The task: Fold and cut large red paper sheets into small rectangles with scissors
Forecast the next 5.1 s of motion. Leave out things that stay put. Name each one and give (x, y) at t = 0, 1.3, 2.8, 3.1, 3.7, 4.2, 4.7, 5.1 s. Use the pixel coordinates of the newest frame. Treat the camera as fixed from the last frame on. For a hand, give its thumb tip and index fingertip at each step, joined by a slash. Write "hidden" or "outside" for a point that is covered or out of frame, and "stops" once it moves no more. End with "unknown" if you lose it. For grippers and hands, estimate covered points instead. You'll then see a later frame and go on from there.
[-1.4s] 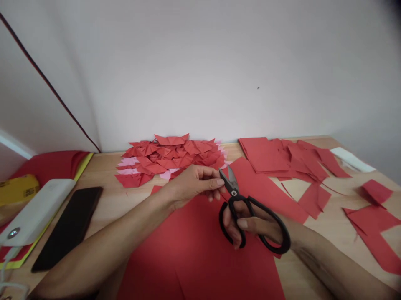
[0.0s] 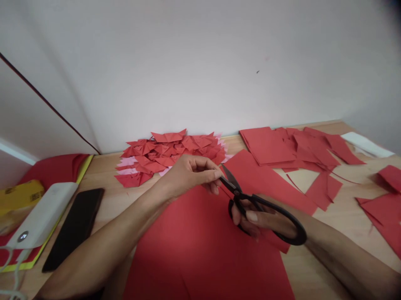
black-handled scissors: (248, 203) (247, 205) (246, 211) (253, 213) (279, 176) (284, 169) (296, 157) (300, 164)
thin red paper strip: hidden (219, 167) (221, 168) (211, 159) hidden hidden hidden hidden
left hand: (223, 174)/(221, 180) (217, 182)/(217, 186) (228, 186)/(218, 194) (211, 164)/(204, 173) (217, 164)/(216, 180) (181, 232)/(175, 197) (183, 232)/(175, 202) (183, 232)/(177, 211)
right hand: (245, 214)/(236, 225) (246, 214)/(242, 230) (254, 187)/(231, 240) (266, 183)/(249, 257) (306, 153)/(265, 199) (270, 171)/(285, 179) (292, 167)/(302, 166) (302, 174)/(310, 175)

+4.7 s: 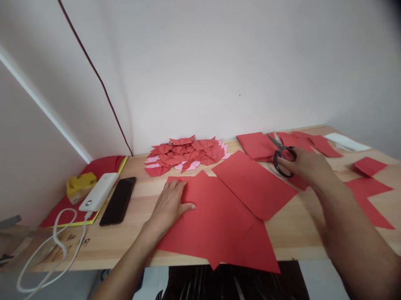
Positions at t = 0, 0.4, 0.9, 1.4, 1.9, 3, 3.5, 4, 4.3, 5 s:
black-handled scissors: (282, 152) (286, 158) (289, 161) (292, 169) (285, 168) stops
red paper sheet: (214, 217) (214, 217) (214, 217) (214, 217) (214, 217) (192, 182) (192, 175) (195, 177) (197, 187) (204, 188)
left hand: (192, 205)/(187, 185) (192, 205)/(188, 191) (192, 202)/(186, 190) (189, 197)/(185, 187) (190, 197)/(186, 186) (179, 176)/(168, 162) (175, 173)/(172, 183) (179, 176)/(183, 175) (177, 177)/(182, 176) (179, 179)/(187, 174)
right hand: (277, 159)/(287, 159) (285, 164)/(294, 166) (288, 165)/(298, 169) (292, 167)/(306, 171) (201, 182)/(202, 174) (195, 146)/(203, 153) (201, 169)/(206, 177) (205, 172)/(202, 180) (209, 176)/(206, 177) (215, 171)/(214, 172)

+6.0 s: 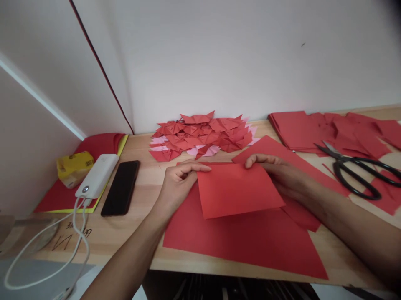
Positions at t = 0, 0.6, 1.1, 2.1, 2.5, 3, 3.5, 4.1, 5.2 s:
red paper sheet: (238, 189) (237, 189) (239, 192) (237, 203) (236, 184) (232, 180) (228, 187) (236, 199) (238, 204)
left hand: (199, 170)/(210, 171) (198, 171)/(209, 173) (208, 173)/(210, 173) (217, 170)/(214, 163) (210, 168)/(205, 168) (209, 170)/(202, 170) (211, 172)/(207, 180) (216, 181)/(213, 188) (215, 180)/(211, 183)
right hand: (249, 164)/(249, 167) (250, 165)/(250, 169) (250, 159)/(249, 170) (236, 174)/(250, 190) (246, 160)/(258, 178) (248, 159)/(257, 180) (245, 164)/(246, 175) (251, 158)/(252, 166) (252, 163)/(258, 170)

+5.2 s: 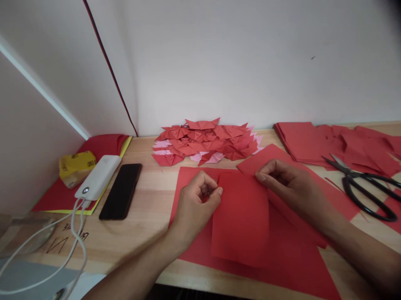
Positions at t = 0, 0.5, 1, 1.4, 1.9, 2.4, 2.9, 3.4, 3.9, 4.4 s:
red paper sheet: (242, 217) (243, 217) (240, 217) (237, 212) (234, 204) (244, 199) (234, 189) (230, 183) (223, 179) (222, 174)
left hand: (219, 190)/(214, 193) (217, 189)/(227, 190) (220, 190)/(230, 189) (219, 189)/(230, 187) (217, 184)/(224, 180) (231, 195)/(235, 189) (224, 188)/(225, 181) (221, 184)/(221, 176) (216, 183)/(217, 174) (215, 182)/(218, 174)
right hand: (258, 174)/(263, 182) (258, 174)/(264, 181) (257, 171)/(251, 175) (253, 174)/(264, 189) (249, 183)/(262, 202) unknown

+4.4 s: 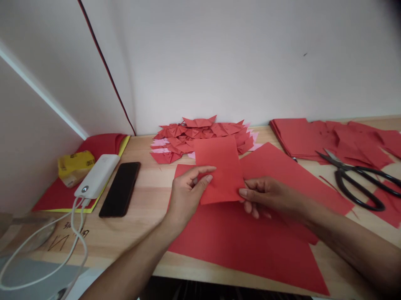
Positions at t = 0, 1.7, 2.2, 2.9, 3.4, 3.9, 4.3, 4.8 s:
red paper sheet: (219, 170) (232, 185) (233, 191) (235, 194) (235, 194) (228, 185) (228, 184) (224, 178)
left hand: (211, 177)/(214, 170) (226, 193)/(229, 178) (227, 196)/(231, 182) (227, 199)/(234, 185) (226, 198)/(233, 185) (223, 191)/(226, 175) (223, 191)/(225, 173) (218, 185)/(219, 169)

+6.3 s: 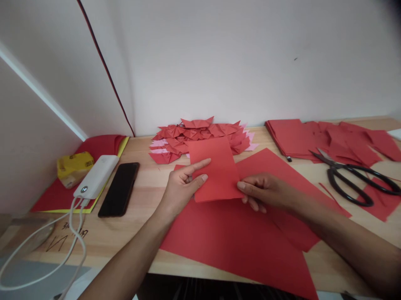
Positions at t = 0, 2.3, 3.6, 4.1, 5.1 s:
black-handled scissors: (343, 172) (337, 171) (247, 188) (246, 186) (244, 187)
red paper sheet: (214, 169) (198, 160) (186, 154) (189, 155) (194, 155)
left hand: (210, 176)/(208, 161) (189, 161)/(190, 152) (178, 157)/(177, 148) (181, 157)/(180, 147) (190, 161)/(188, 149)
right hand: (235, 185)/(247, 204) (341, 171)/(310, 190) (272, 169)/(245, 220) (272, 169)/(243, 217) (267, 172)/(231, 212)

